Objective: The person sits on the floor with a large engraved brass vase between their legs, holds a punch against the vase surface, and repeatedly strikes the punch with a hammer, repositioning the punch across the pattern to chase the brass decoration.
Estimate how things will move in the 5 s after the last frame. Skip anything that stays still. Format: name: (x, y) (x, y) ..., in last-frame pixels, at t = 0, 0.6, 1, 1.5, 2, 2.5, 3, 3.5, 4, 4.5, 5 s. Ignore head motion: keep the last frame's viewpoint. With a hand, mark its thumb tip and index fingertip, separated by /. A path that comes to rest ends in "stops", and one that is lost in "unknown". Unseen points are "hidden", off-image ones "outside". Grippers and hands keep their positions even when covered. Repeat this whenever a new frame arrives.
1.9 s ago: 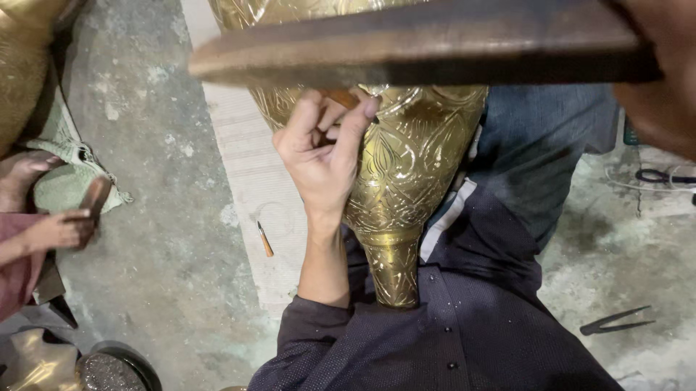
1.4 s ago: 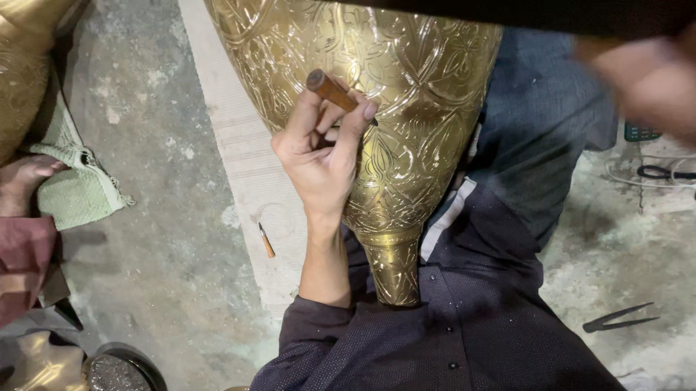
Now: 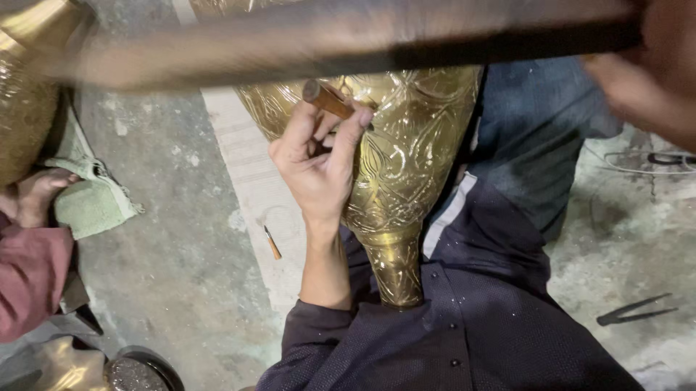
punch with thick orange handle: (333, 102) (340, 102) (340, 99) (348, 108) (353, 112) (357, 109) (365, 115) (366, 110) (310, 121) hidden hidden
long wooden hammer stick: (370, 41) (373, 33) (472, 29) (391, 61) (394, 73) (373, 43) (421, 71) (396, 41) (498, 55) (366, 85) (357, 80)
left hand: (363, 111)/(350, 100) (367, 111)/(355, 101) (368, 111)/(355, 96) (376, 112)/(364, 109) (378, 116)/(365, 101) (382, 118)/(370, 105) (389, 122)/(379, 113) (394, 123)/(383, 108) (349, 119)/(326, 103) (354, 127)/(341, 129) (349, 122)/(324, 101)
right hand: (579, 64)/(577, 65) (578, 67)/(572, 59) (578, 73)/(569, 58) (583, 81)/(578, 57) (586, 99)/(590, 70) (592, 99)/(596, 58) (590, 110)/(601, 63) (592, 115)/(609, 64) (595, 126)/(620, 72) (588, 134)/(606, 85) (575, 118)/(578, 69)

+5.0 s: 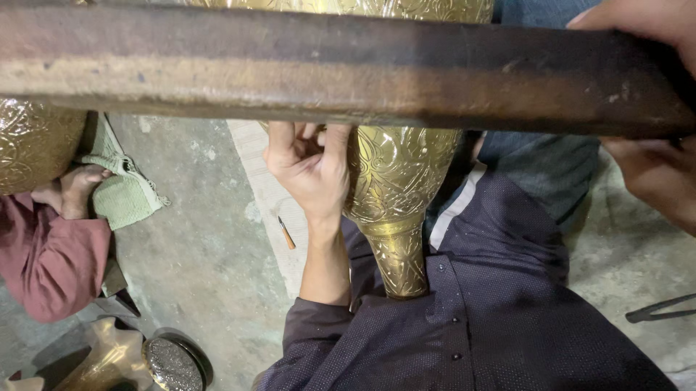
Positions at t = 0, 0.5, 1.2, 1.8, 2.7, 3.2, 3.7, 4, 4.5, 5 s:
punch with thick orange handle: hidden hidden (308, 93) (309, 90) (314, 89) (321, 90) (324, 91) (325, 95) (333, 108) (330, 98)
left hand: (339, 113)/(311, 94) (330, 115)/(316, 116) (340, 98)/(321, 83) (341, 102)/(311, 78) (348, 103)/(319, 80) (352, 102)/(319, 74) (356, 102)/(331, 80) (357, 107)/(334, 89) (358, 108)/(336, 89) (363, 108)/(338, 86)

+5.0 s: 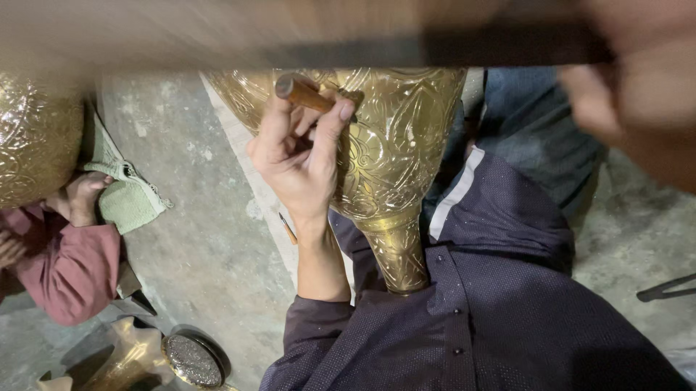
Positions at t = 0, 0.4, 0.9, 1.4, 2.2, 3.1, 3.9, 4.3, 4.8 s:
punch with thick orange handle: (308, 97) (315, 100) (324, 111) (321, 99) (327, 107) (320, 111) (331, 98) (361, 110) (339, 99)
left hand: (345, 104)/(316, 83) (350, 105)/(328, 90) (349, 107)/(327, 94) (352, 107)/(332, 94) (353, 106)/(328, 87) (349, 119)/(331, 103) (363, 119)/(343, 98) (385, 117)/(370, 116) (368, 124)/(350, 104)

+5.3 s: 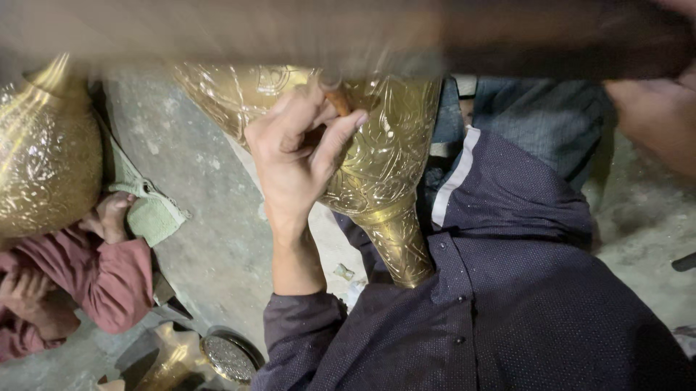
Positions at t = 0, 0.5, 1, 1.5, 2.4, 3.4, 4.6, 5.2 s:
punch with thick orange handle: (339, 100) (353, 102) (372, 94) (374, 99) (390, 106) (397, 109) (414, 124) (413, 126)
long wooden hammer stick: hidden hidden (609, 59) (544, 51) (536, 73) (575, 125) (512, 107) (596, 131)
left hand: (360, 114)/(340, 110) (366, 121)/(349, 88) (386, 115)/(370, 86) (388, 129)/(380, 81) (399, 137)/(396, 97) (399, 144)/(402, 102) (400, 155)/(407, 119) (404, 152)/(399, 137)

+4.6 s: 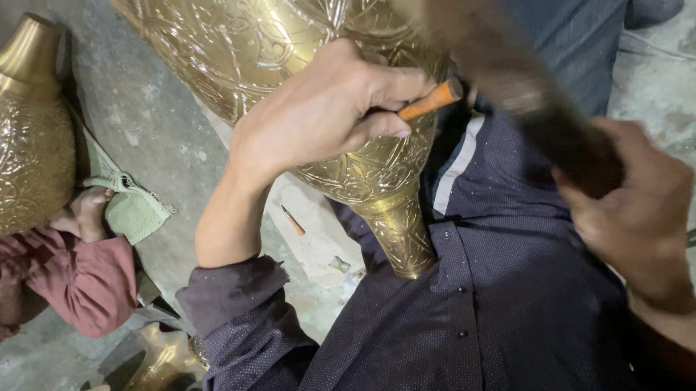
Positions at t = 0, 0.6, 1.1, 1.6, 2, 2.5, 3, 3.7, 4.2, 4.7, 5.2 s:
punch with thick orange handle: (428, 102) (424, 106) (432, 117) (429, 127) (430, 133) (427, 141) (351, 86) (321, 139) hidden hidden hidden
long wooden hammer stick: (517, 87) (600, 109) (569, 103) (559, 108) (484, 91) (481, 89) (578, 86) (584, 28) (343, 136) (351, 128) (336, 148)
left hand: (414, 134)/(421, 97) (416, 132)/(410, 117) (412, 137)/(416, 125) (413, 143)/(415, 133) (416, 143)/(421, 139) (414, 151)/(416, 148) (358, 98)/(357, 76) (346, 133)/(332, 128) (345, 142)/(348, 154) (348, 141)/(345, 149) (353, 146)/(349, 156)
right hand: (548, 169)/(566, 141) (509, 165)/(527, 159) (504, 172)/(515, 165) (492, 173)/(510, 162) (480, 172)/(497, 160) (481, 168)/(494, 161) (489, 157)/(503, 152) (538, 105)/(554, 95) (513, 79)/(504, 56) (452, 83)/(438, 61) (459, 109)/(445, 86)

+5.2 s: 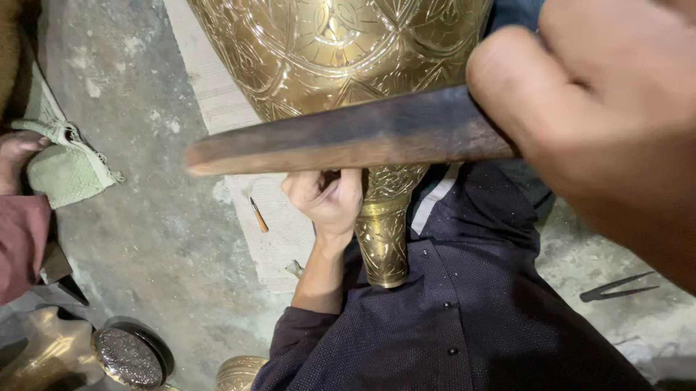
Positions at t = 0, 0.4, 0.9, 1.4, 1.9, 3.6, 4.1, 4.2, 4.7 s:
large engraved brass vase: (348, 78) (348, 78) (348, 78) (348, 78) (344, 51) outside outside outside (337, 19)
punch with thick orange handle: hidden (327, 155) (325, 159) (210, 161) (245, 132) (245, 115) (249, 116) stops
long wooden hammer stick: (353, 136) (274, 215) (233, 247) (518, 25) (595, 139) hidden hidden hidden hidden
left hand: (352, 153)/(345, 163) (355, 151)/(345, 155) (349, 150)/(339, 146) (234, 152)/(219, 152) (257, 126)/(257, 126) (254, 115)/(259, 104) (258, 106)/(267, 81) (255, 99)/(260, 76) (256, 95)/(263, 93)
right hand: (513, 125)/(508, 93) (507, 156)/(499, 114) (467, 160)/(465, 108) (576, 99)/(607, 51) (538, 190)/(555, 194) unknown

